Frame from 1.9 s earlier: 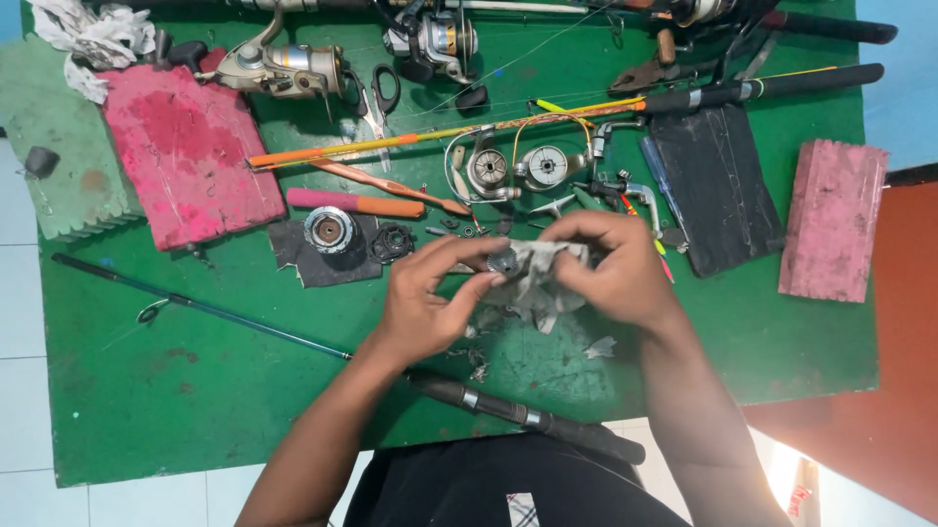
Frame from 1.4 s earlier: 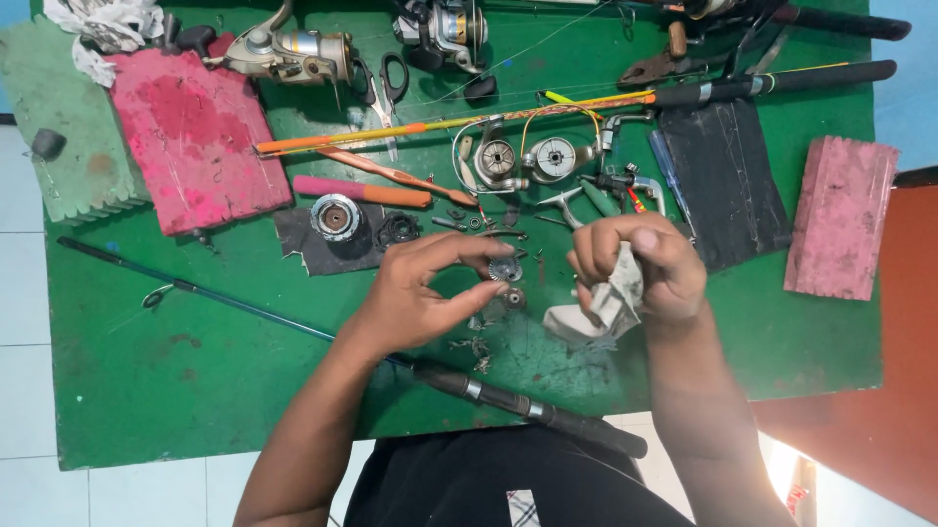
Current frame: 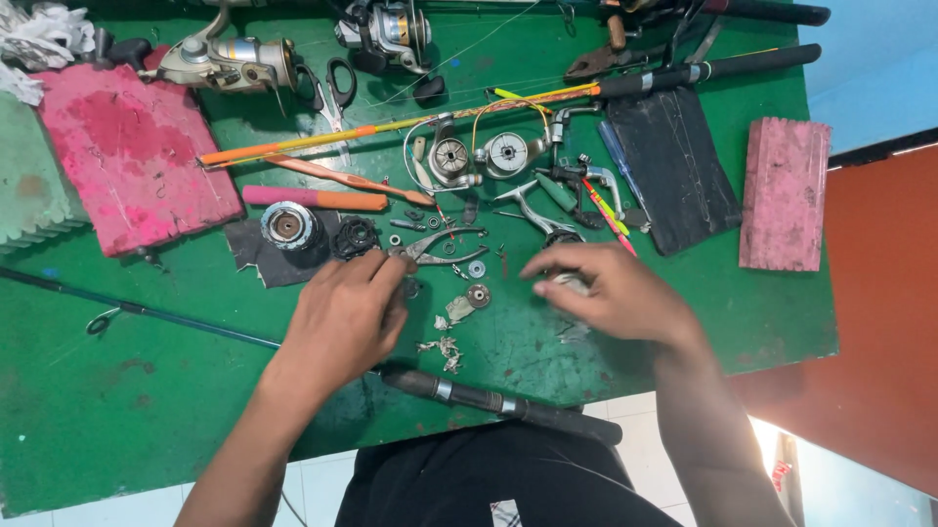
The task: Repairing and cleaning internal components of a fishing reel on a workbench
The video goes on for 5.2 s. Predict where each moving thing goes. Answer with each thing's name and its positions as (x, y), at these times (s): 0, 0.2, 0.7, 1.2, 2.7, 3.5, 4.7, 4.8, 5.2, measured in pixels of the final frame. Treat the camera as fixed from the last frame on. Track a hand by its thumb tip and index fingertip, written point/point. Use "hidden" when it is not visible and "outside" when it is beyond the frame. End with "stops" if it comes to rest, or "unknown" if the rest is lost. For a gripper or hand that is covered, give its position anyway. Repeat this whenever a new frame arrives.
dirty white rag: (572, 290) (575, 278) (583, 248) (583, 248) (490, 269) (516, 284) (537, 309) stops
small blue-gray gear: (476, 268) (476, 268) (471, 262) (487, 260) (467, 258) (465, 263) (421, 234) (428, 239) (431, 237)
small gray-green sandpaper scrap: (459, 307) (459, 307) (459, 307) (459, 307) (459, 307) (459, 307) (459, 307) (459, 297) (459, 255)
left hand: (393, 298)/(397, 282) (419, 292)/(415, 283) (433, 261)/(440, 250) (482, 280)/(481, 235) (466, 267)/(468, 248) (460, 271)/(462, 254) (417, 249)/(415, 219) (425, 255)/(423, 225) (431, 251)/(429, 223)
right hand: (540, 289)/(524, 274) (502, 307)/(492, 278) (485, 271)/(483, 261) (498, 257)/(489, 251) (493, 267)/(488, 255) (500, 253)/(514, 245) (440, 306)/(442, 296) (456, 288)/(456, 278) (455, 245)/(452, 218)

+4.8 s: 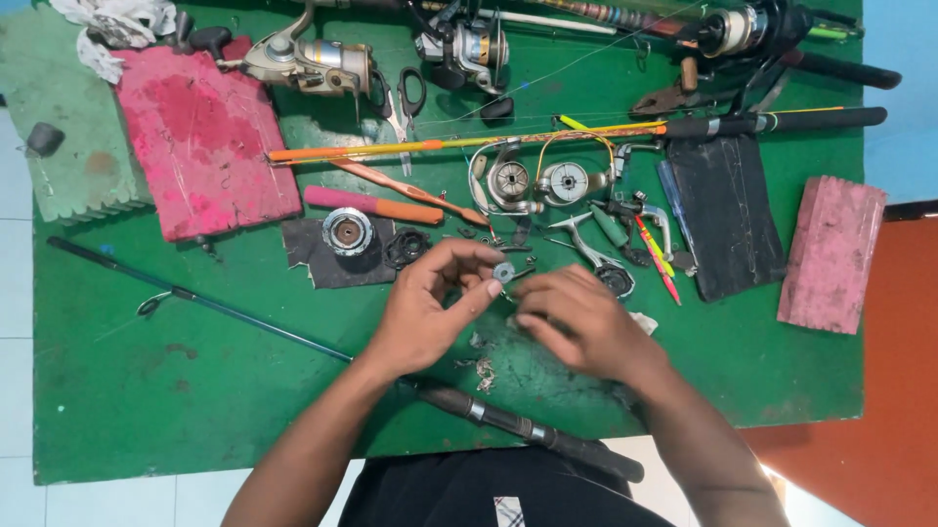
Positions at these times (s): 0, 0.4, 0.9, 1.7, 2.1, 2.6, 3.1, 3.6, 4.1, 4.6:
small blue-gray gear: (503, 272) (502, 269) (520, 276) (543, 221) (562, 206) (563, 193) (562, 160) (563, 186) (544, 239) (547, 244)
small gray-green sandpaper scrap: (490, 327) (513, 278) (526, 271) (553, 216) (569, 197) (574, 188) (577, 158) (580, 176) (555, 240) (554, 245)
left hand: (495, 287)/(496, 256) (499, 282)/(499, 253) (520, 292)/(516, 279) (541, 233)/(544, 211) (563, 219)/(565, 194) (560, 203)/(564, 178) (556, 159)/(561, 141) (567, 197)/(568, 165) (539, 250)/(543, 231) (543, 246)/(548, 233)
right hand: (519, 321)/(518, 311) (523, 278)/(521, 250) (525, 277)/(524, 268) (554, 220)/(544, 209) (583, 199)/(568, 202) (583, 192)/(566, 188) (578, 163)/(564, 162) (588, 181)/(566, 177) (558, 246)/(552, 232) (559, 251)/(554, 242)

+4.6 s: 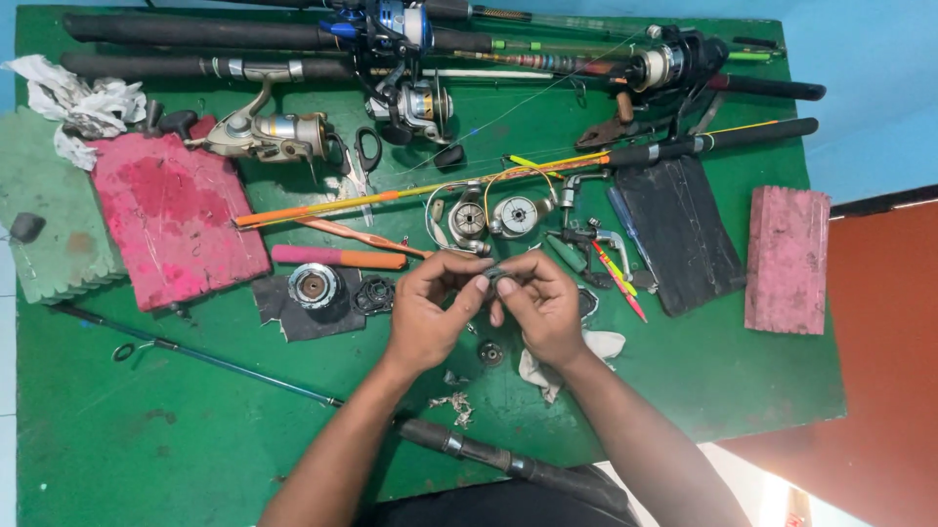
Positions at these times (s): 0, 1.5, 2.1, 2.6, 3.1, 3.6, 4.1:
right hand: (504, 281)/(500, 273) (512, 270)/(507, 279) (514, 254)/(506, 268) (510, 269)/(503, 257) (508, 268)/(509, 254) (506, 268)/(509, 252) (505, 273)/(513, 274)

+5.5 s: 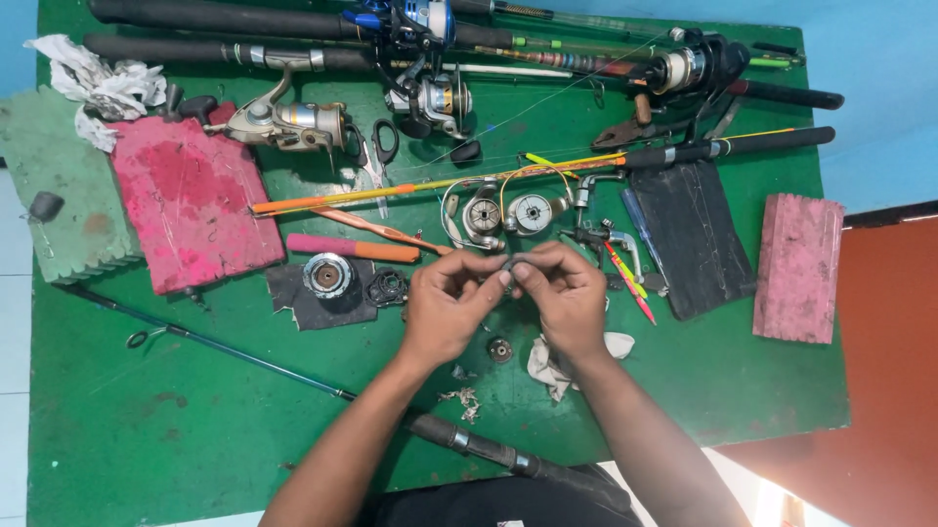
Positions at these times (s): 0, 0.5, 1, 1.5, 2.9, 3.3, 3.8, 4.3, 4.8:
left hand: (503, 281)/(500, 264) (516, 277)/(514, 259) (516, 280)/(515, 260) (523, 281)/(519, 261) (513, 275)/(507, 255) (515, 270)/(511, 251) (509, 266)/(508, 252) (513, 265)/(513, 252) (507, 271)/(508, 261)

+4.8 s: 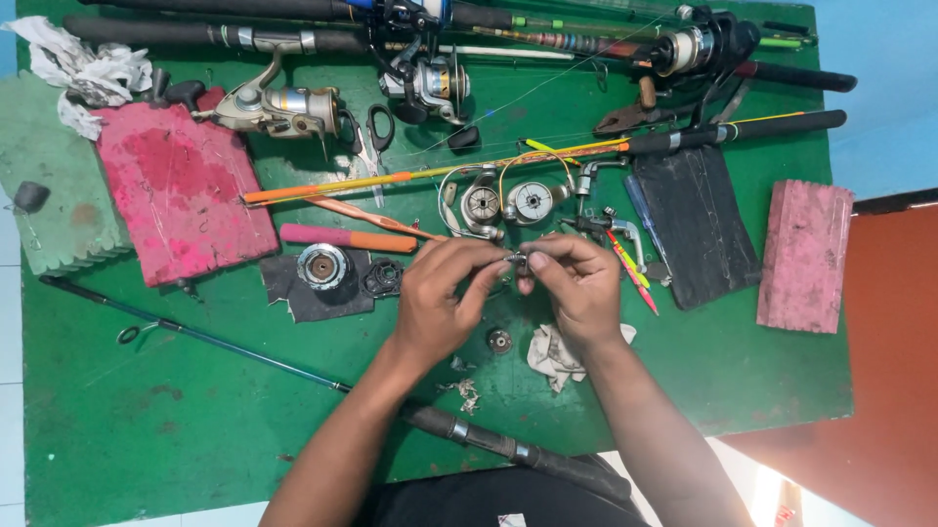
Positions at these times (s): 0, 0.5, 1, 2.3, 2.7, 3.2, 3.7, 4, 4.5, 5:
left hand: (506, 264)/(508, 253) (513, 268)/(511, 255) (509, 264)/(513, 244) (520, 278)/(506, 251) (527, 281)/(515, 254) (513, 266)/(512, 243) (517, 276)/(515, 261) (513, 269)/(513, 249) stops

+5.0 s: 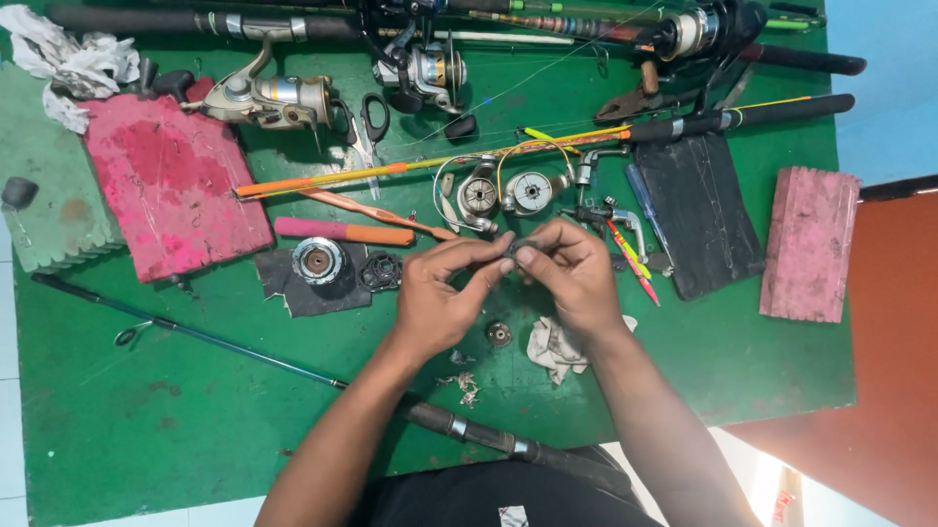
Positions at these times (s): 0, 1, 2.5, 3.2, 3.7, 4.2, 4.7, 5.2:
small blue-gray gear: (511, 253) (516, 256) (499, 234) (510, 242) (515, 250) stops
left hand: (510, 262)/(514, 246) (519, 269)/(522, 251) (498, 251)/(491, 218) (504, 254)/(505, 229) (514, 259)/(514, 238) (521, 268)/(521, 249) stops
right hand: (518, 248)/(524, 250) (522, 250)/(537, 260) (541, 236)/(531, 224) (518, 243)/(513, 242) (523, 245)/(525, 260) (528, 243)/(537, 268) (529, 240)/(534, 259) (529, 241)/(535, 259)

